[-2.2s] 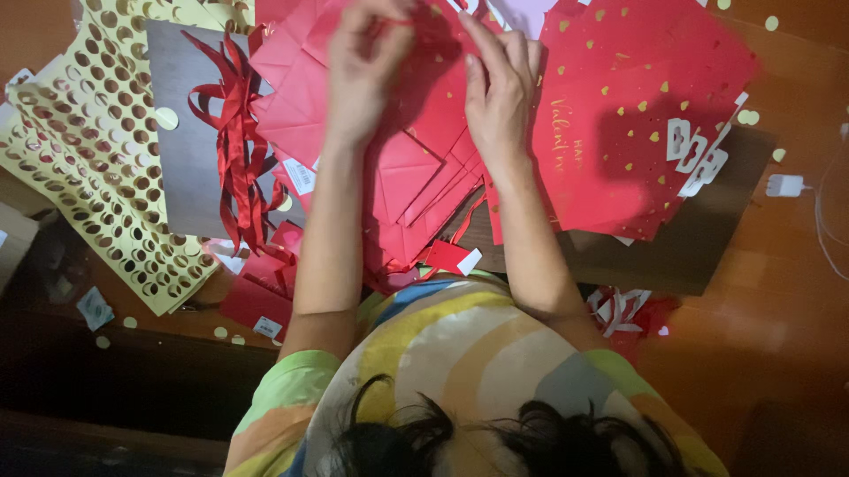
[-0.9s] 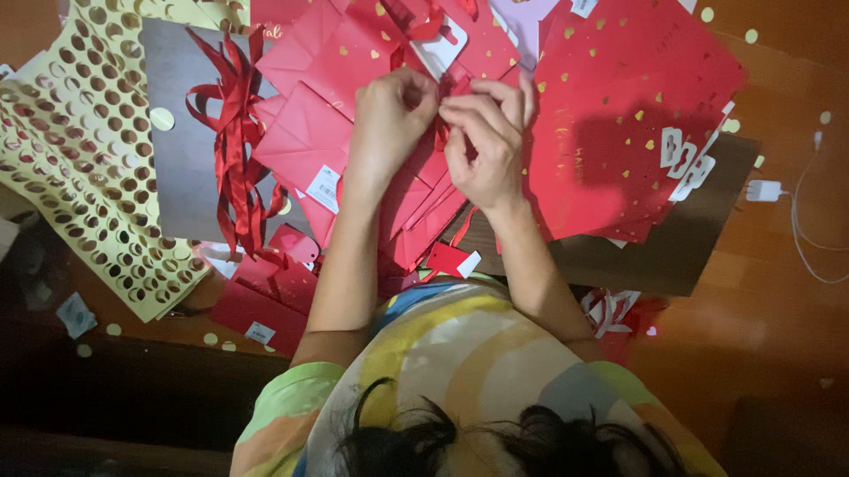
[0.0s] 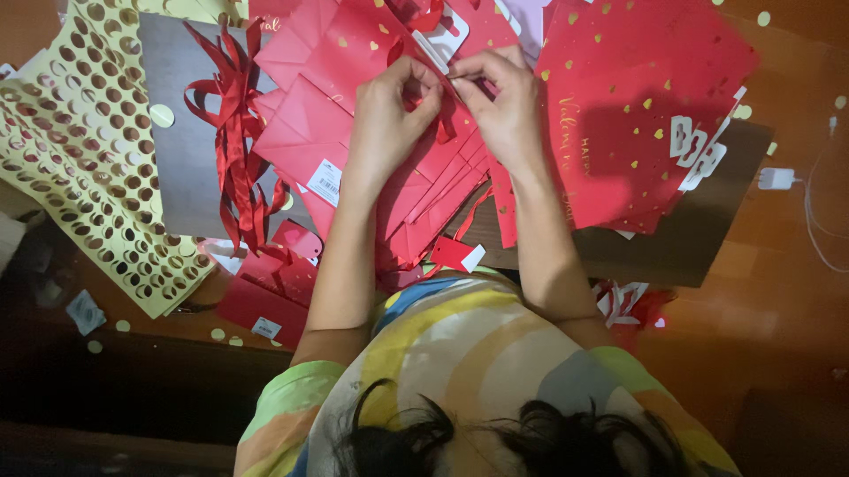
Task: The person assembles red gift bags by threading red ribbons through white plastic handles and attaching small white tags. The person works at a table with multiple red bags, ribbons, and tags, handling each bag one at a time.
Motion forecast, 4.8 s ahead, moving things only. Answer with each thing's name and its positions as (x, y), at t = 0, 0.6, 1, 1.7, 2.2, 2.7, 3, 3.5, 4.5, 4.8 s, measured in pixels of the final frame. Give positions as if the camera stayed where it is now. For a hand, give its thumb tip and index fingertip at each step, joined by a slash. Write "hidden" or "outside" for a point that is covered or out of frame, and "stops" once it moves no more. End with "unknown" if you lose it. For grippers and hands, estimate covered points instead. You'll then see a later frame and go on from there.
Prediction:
red Valentine gift bag: (365, 56) (358, 60) (357, 61) (380, 72) (366, 121) (373, 121) (372, 119) (373, 117) (375, 118) (389, 110)
bunch of red ribbons: (443, 119) (439, 121) (426, 141) (377, 119) (414, 174) (415, 179) (415, 178) (415, 179) (414, 177) (408, 156)
left hand: (436, 89)/(427, 87) (434, 101)/(420, 95) (416, 109)/(406, 108) (421, 117)/(415, 113) (426, 56)/(426, 52) (429, 65)/(425, 70) (424, 66)/(417, 67) (433, 65)/(431, 69) (423, 69)/(419, 72) (389, 46)/(388, 48)
right hand: (460, 85)/(460, 71) (454, 88)/(452, 79) (446, 86)/(447, 85) (468, 66)/(480, 61) (439, 153)/(442, 123) (454, 62)/(455, 52) (455, 68)/(452, 62) (453, 60)/(451, 52) (456, 60)/(453, 48) (473, 86)/(482, 69)

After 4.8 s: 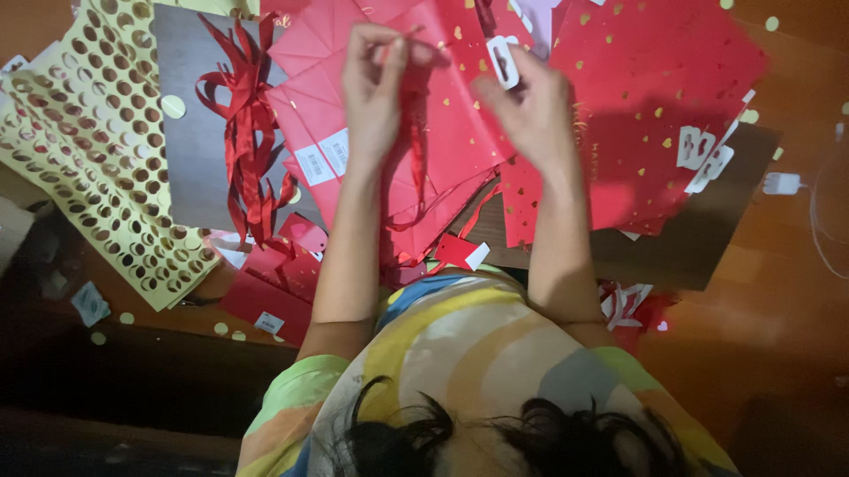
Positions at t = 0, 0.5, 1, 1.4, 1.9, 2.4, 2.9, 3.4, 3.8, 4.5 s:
red Valentine gift bag: (398, 106) (466, 87) (397, 64) (388, 66) (417, 72) (398, 69) (385, 70) stops
bunch of red ribbons: (417, 152) (323, 175) (343, 166) (346, 182) (386, 131) (473, 112) (439, 103) (446, 107) (446, 102) (450, 47)
left hand: (400, 42)/(399, 44) (174, 138)/(217, 139) (497, 97)/(480, 70) (486, 90)/(471, 88) (406, 59)/(405, 66) (493, 103)/(487, 94) (466, 98)/(465, 92) (469, 98)/(467, 92) (460, 106)/(472, 88) (470, 49)/(470, 26)
right hand: (483, 84)/(492, 67) (542, 114)/(552, 122) (515, 145)/(503, 125) (486, 125)/(492, 110) (518, 79)/(525, 98) (528, 56)/(526, 92) (497, 108)/(484, 83) (501, 102)/(495, 73) (502, 100)/(496, 81) (505, 79)/(504, 68)

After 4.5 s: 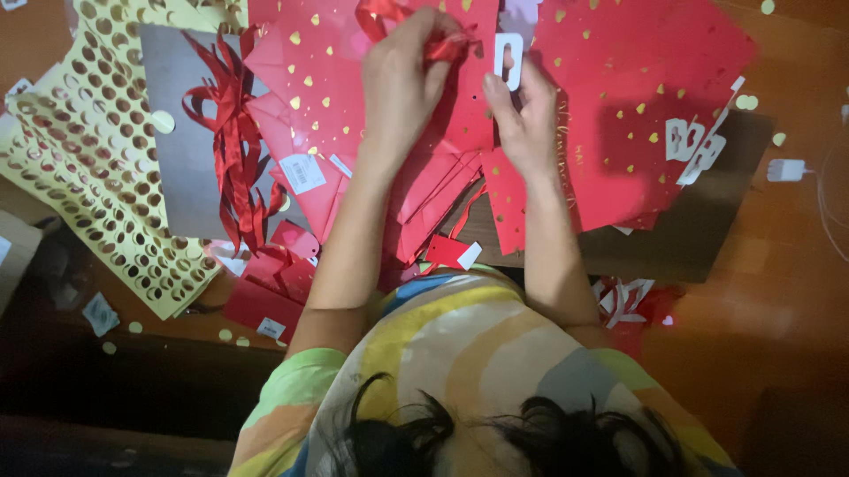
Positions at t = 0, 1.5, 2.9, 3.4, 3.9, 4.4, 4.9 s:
red Valentine gift bag: (371, 73) (357, 79) (368, 85) (491, 83) (626, 107) stops
red Valentine gift bag: hidden hidden hidden (343, 71) (343, 71) (375, 63) (338, 92)
bunch of red ribbons: (431, 46) (407, 76) (405, 76) (363, 78) (326, 110) (332, 97) (346, 105)
left hand: (452, 47)/(450, 25) (439, 44)/(438, 59) (417, 35)/(423, 48) (330, 48)/(360, 82) (328, 46)/(351, 72) (390, 56)/(344, 72) (382, 46)/(370, 73)
right hand: (490, 76)/(489, 64) (481, 40)/(477, 37) (500, 28)/(478, 30) (555, 72)/(576, 56) (752, 74)/(797, 21) (456, 4)/outside (445, 58)/(452, 56)

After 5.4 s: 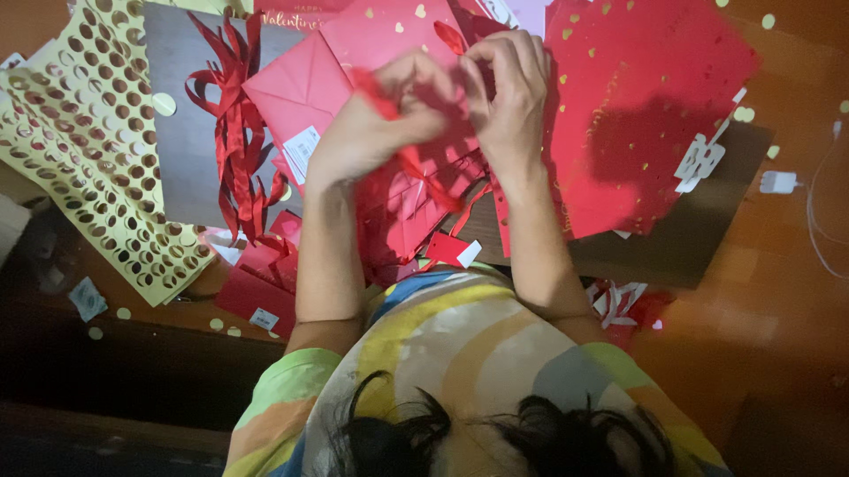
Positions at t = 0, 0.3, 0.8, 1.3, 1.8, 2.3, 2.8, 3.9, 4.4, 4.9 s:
red Valentine gift bag: (378, 86) (377, 93) (375, 87) (396, 89) (384, 87) (387, 71) (408, 56) (394, 65) (390, 71) (391, 72)
bunch of red ribbons: (391, 126) (391, 63) (400, 57) (315, 38) (475, 78) (461, 66) (480, 76) (438, 60) (439, 64) (441, 67)
left hand: (441, 100)/(435, 102) (449, 59)/(434, 54) (456, 48)/(452, 62) (361, 22)/(360, 17) (477, 89)/(483, 54) (465, 70)/(458, 53) (480, 92)/(492, 43) (456, 68)/(451, 69) (462, 80)/(461, 67) (463, 83)/(457, 69)
right hand: (465, 57)/(476, 58) (464, 61)/(476, 61) (458, 85)/(471, 66) (470, 85)/(493, 47) (487, 88)/(513, 30) (501, 76)/(516, 42) (499, 86)/(512, 64) (480, 76)/(477, 62) (488, 80)/(482, 71) (486, 85)/(482, 70)

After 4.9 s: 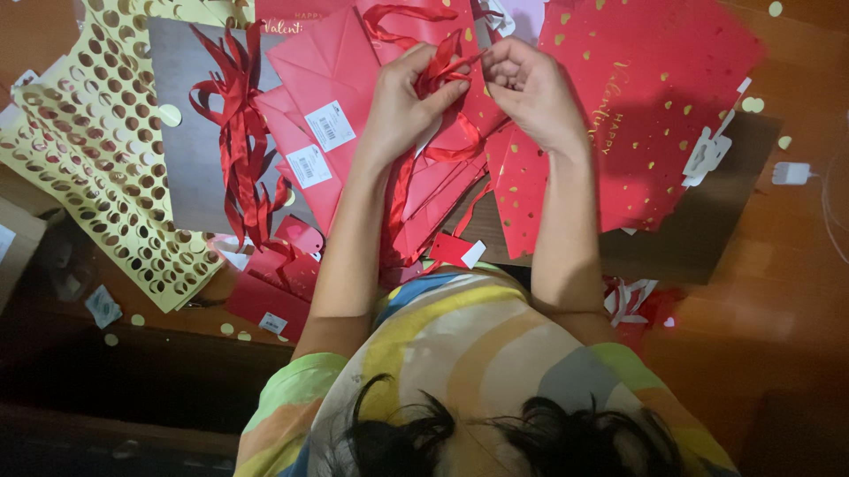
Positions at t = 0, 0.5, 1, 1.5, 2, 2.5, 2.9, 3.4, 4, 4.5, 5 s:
bunch of red ribbons: (442, 69) (446, 70) (447, 76) (416, 18) (393, 44) (412, 59) (415, 50) (424, 48) (423, 47) (419, 43) (398, 39)
left hand: (464, 84)/(457, 70) (471, 83)/(462, 70) (468, 92)/(468, 75) (433, 26)/(432, 4) (404, 5)/(406, 12) (418, 12)/(427, 20) (461, 43)/(451, 17) (464, 50)/(454, 24) (455, 41)/(450, 31) (441, 28)/(439, 26) (416, 22)/(422, 19)
right hand: (488, 86)/(484, 71) (495, 81)/(490, 72) (496, 82)/(492, 77) (488, 68)/(487, 55) (487, 69)/(487, 61) (466, 55)/(459, 22) (473, 33)/(472, 20) (487, 27)/(491, 14) (492, 13)/(495, 4) (479, 16)/(484, 10) (489, 66)/(486, 45)

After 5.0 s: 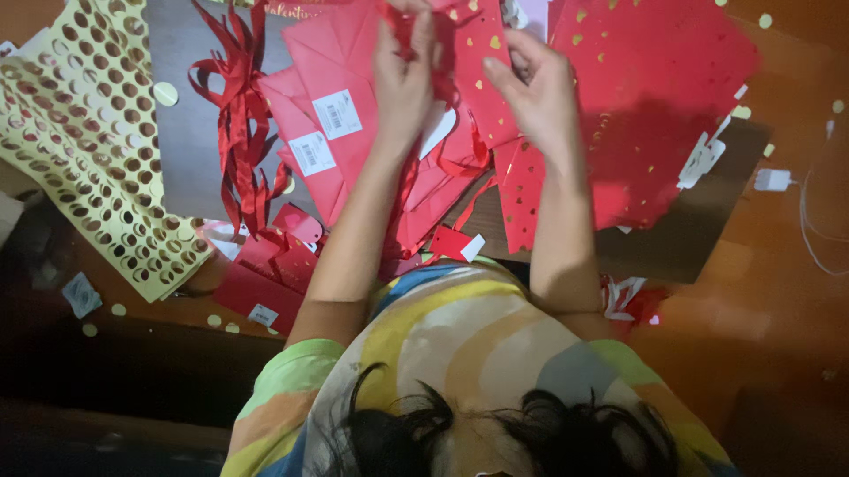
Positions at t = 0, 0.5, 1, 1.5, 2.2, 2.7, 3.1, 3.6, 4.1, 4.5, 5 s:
red Valentine gift bag: (395, 69) (460, 71) (416, 91) (378, 102) (381, 92) (379, 89) (381, 94) (374, 112) (384, 105) stops
bunch of red ribbons: (402, 29) (278, 131) (441, 106) (426, 211) (430, 200) (439, 166) (436, 153) (434, 207) (441, 210) (436, 214) (431, 215)
left hand: (421, 13)/(427, 10) (306, 96)/(295, 83) (457, 69)/(456, 43) (455, 109)/(460, 74) (469, 79)/(483, 55) (434, 53)/(446, 23) (446, 81)/(438, 76) (455, 114)/(485, 75) (466, 129)/(472, 98) (470, 119)/(460, 109) (473, 120)/(474, 106)
right hand: (492, 61)/(490, 40) (533, 90)/(540, 67) (524, 69)/(511, 62) (503, 84)/(493, 65) (486, 88)/(505, 60) (478, 93)/(487, 91) (479, 88)/(485, 59) (485, 111)/(519, 45) (519, 123)/(510, 86) (491, 122)/(489, 113) (510, 104)/(500, 94)

